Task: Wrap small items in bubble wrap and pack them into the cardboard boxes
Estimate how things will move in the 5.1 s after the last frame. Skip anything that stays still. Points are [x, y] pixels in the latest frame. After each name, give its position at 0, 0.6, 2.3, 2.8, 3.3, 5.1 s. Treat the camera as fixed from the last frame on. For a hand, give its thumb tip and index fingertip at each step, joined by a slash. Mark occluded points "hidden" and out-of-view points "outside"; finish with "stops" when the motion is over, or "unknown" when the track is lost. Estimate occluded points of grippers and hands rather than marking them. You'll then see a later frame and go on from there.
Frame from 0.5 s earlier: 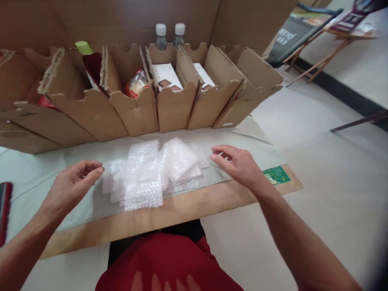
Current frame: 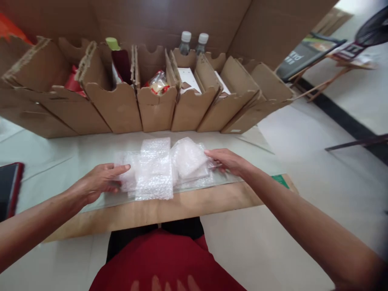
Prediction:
pile of bubble wrap sheets: [167, 168] [176, 170] outside hidden hidden hidden
short bubble wrap sheet: [155, 170] [159, 169] outside hidden hidden hidden
cardboard box with red and pink snack packets: [258, 99] [258, 99] [258, 99] [258, 99] [260, 100] [205, 134]
left hand: [136, 168]/[128, 172] [153, 167]/[146, 163] outside unknown
right hand: [199, 151]/[207, 161] [195, 159]/[196, 160] outside [107, 172]/[106, 170] [271, 111]/[269, 99] [245, 142]/[228, 140]

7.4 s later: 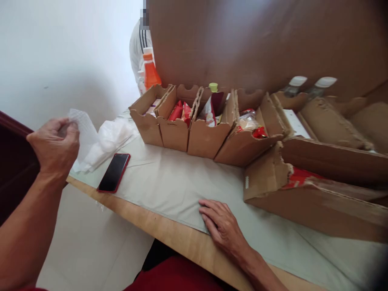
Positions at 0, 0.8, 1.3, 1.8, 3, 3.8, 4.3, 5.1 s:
long clear bubble wrap strip: hidden [185, 197] [185, 197] [198, 203] hidden [129, 148] stops
folded pinkish bubble wrap sheet: hidden hidden hidden hidden hidden [99, 110] [115, 165] [205, 211]
cardboard box with red and pink snack packets: [318, 190] [318, 190] [387, 215] outside stops
right hand: [206, 213]/[197, 212] [379, 268]/[366, 254] outside unknown

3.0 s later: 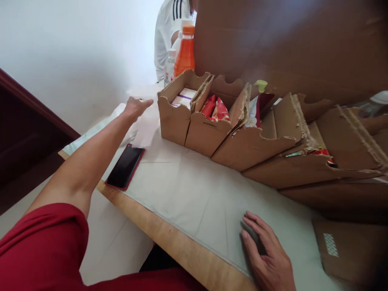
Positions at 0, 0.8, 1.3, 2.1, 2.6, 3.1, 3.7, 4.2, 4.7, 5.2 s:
folded pinkish bubble wrap sheet: hidden [119, 90] [142, 172] [232, 236] [242, 250] [241, 239] [252, 242] [248, 237] [246, 235] [243, 237]
right hand: [246, 232]/[242, 220] [246, 231]/[240, 223] [250, 236]/[247, 208] [305, 281]/[296, 246] outside outside/[250, 278] [253, 279]/[239, 267] [254, 281]/[244, 263] [255, 279]/[250, 259] [245, 268]/[243, 244]

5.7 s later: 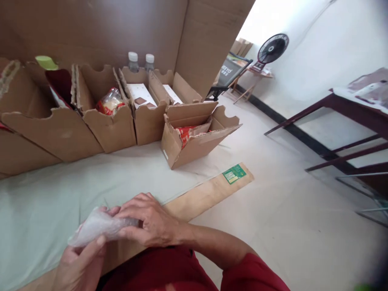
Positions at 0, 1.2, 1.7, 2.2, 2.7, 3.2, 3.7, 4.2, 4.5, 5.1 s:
folded pinkish bubble wrap sheet: [102, 227] [204, 128] [199, 134] [194, 140] [166, 160] [126, 183] [153, 171] [217, 147] [214, 143] hidden
cardboard box with red and pink snack packets: [197, 136] [202, 136] [200, 136] [200, 131] [180, 149] [143, 162] [164, 152] [217, 140] [216, 134] [202, 101]
left hand: [102, 227]/[103, 214] [182, 158]/[200, 148] [181, 159]/[199, 151] [174, 165]/[164, 137] [157, 191]/[143, 175] [124, 203]/[113, 192] [157, 202]/[136, 178] [200, 207]/[209, 187] [168, 185]/[172, 176] [168, 184]/[173, 177]
right hand: [114, 239]/[111, 219] [209, 123]/[210, 126] [178, 145]/[180, 146] [257, 119]/[254, 116] [200, 160]/[201, 151] [171, 174]/[175, 163] [199, 158]/[193, 150] [226, 160]/[220, 154] [210, 162]/[211, 156] [202, 125]/[199, 117]

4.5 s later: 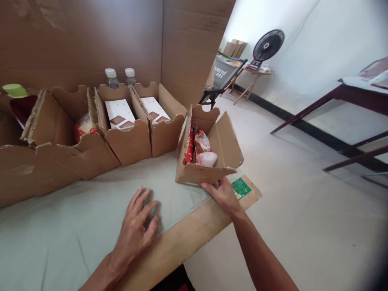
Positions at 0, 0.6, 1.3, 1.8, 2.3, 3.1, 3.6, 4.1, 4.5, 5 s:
cardboard box with red and pink snack packets: [207, 150] [191, 111] [187, 107] stops
cardboard box with white carton: [159, 118] [159, 118] [158, 116] [189, 167] [209, 185] [105, 170] [79, 172] stops
left hand: [153, 214]/[159, 203] [154, 212]/[160, 203] [152, 212]/[158, 203] [140, 206]/[138, 186] [164, 206]/[157, 175] [78, 218]/[75, 211] [77, 217]/[71, 204] [78, 219]/[72, 200] [74, 219]/[64, 201] [74, 217]/[63, 203]
right hand: [203, 182]/[206, 172] [194, 137]/[191, 128] [166, 135]/[161, 124] [227, 199]/[219, 197] [230, 227]/[230, 199] [150, 186]/[151, 180] [162, 164]/[158, 153] [81, 182]/[113, 162] [155, 158]/[158, 151] [155, 172]/[153, 165]

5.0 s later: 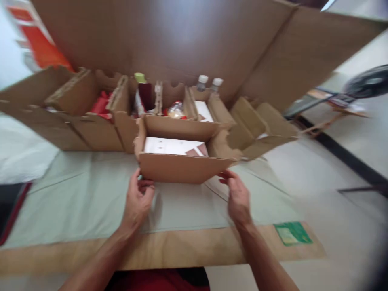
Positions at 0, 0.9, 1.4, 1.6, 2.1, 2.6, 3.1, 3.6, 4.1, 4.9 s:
long clear bubble wrap strip: [30, 164] [30, 164] [3, 146] [29, 189] [130, 217] [144, 222] [177, 207] [234, 201] [221, 257] [181, 213]
cardboard box with white carton: [181, 151] [181, 151] [181, 151] [181, 151] [181, 151] [181, 151] [185, 157] [257, 163] [252, 164] [252, 164]
left hand: [154, 183]/[144, 168] [55, 185]/[59, 172] [27, 172]/[35, 170] [75, 210]/[81, 209] [159, 248]/[161, 241] [120, 189]/[113, 169] [163, 184]/[153, 166] [210, 190]/[202, 157] [175, 210]/[183, 206] [166, 250]/[173, 218]
right hand: [229, 176]/[220, 169] [200, 193]/[203, 182] [200, 194]/[202, 187] [200, 204]/[199, 193] [176, 249]/[162, 231] [185, 241]/[174, 240] [212, 199]/[207, 199] [266, 201]/[263, 200] outside [193, 261]/[188, 258]

